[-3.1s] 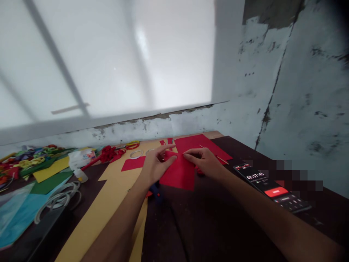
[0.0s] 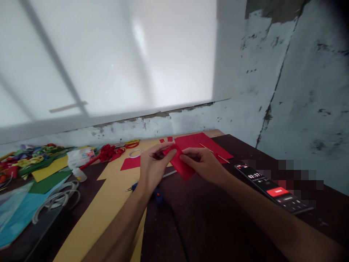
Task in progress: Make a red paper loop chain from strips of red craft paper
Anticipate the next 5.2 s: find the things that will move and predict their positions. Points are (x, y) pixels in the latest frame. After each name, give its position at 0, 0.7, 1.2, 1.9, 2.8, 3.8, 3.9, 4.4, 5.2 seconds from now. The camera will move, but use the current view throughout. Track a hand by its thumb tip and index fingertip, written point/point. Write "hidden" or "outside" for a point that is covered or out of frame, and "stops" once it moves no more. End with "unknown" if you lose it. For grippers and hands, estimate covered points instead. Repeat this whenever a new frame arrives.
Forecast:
small rectangle of red craft paper: (179, 162) (184, 167) (184, 168) (185, 169) (177, 158) (185, 168) (184, 170) (184, 170) (184, 165)
left hand: (177, 151)/(174, 144) (180, 155)/(179, 149) (180, 155)/(179, 149) (181, 155)/(180, 150) (170, 146)/(166, 139) (181, 154)/(180, 149) (182, 156)/(180, 150) (180, 156)/(178, 146) (176, 152)/(175, 154)
right hand: (181, 158)/(175, 156) (184, 153)/(181, 152) (184, 153)/(181, 151) (185, 152)/(182, 152) (182, 156)/(179, 160) (184, 153)/(183, 160) (183, 155)/(183, 161) (184, 155)/(184, 162) (186, 152)/(185, 159)

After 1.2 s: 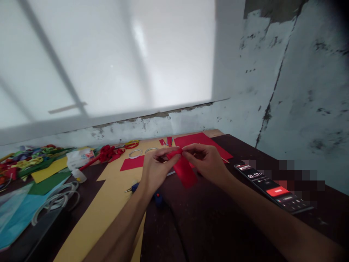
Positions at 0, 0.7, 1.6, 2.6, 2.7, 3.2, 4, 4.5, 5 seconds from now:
small rectangle of red craft paper: (183, 168) (185, 170) (176, 159) (184, 168) (183, 170) (183, 170) (184, 165) stops
left hand: (179, 155)/(179, 150) (180, 156)/(180, 150) (169, 146)/(165, 140) (180, 154)/(179, 149) (181, 156)/(180, 150) (179, 156)/(177, 146) (175, 153)/(175, 155) (177, 154)/(176, 159) (180, 158)/(178, 164)
right hand: (183, 154)/(180, 152) (184, 152)/(182, 153) (181, 156)/(178, 161) (183, 153)/(183, 160) (183, 155)/(182, 162) (183, 155)/(183, 162) (185, 152)/(185, 159) stops

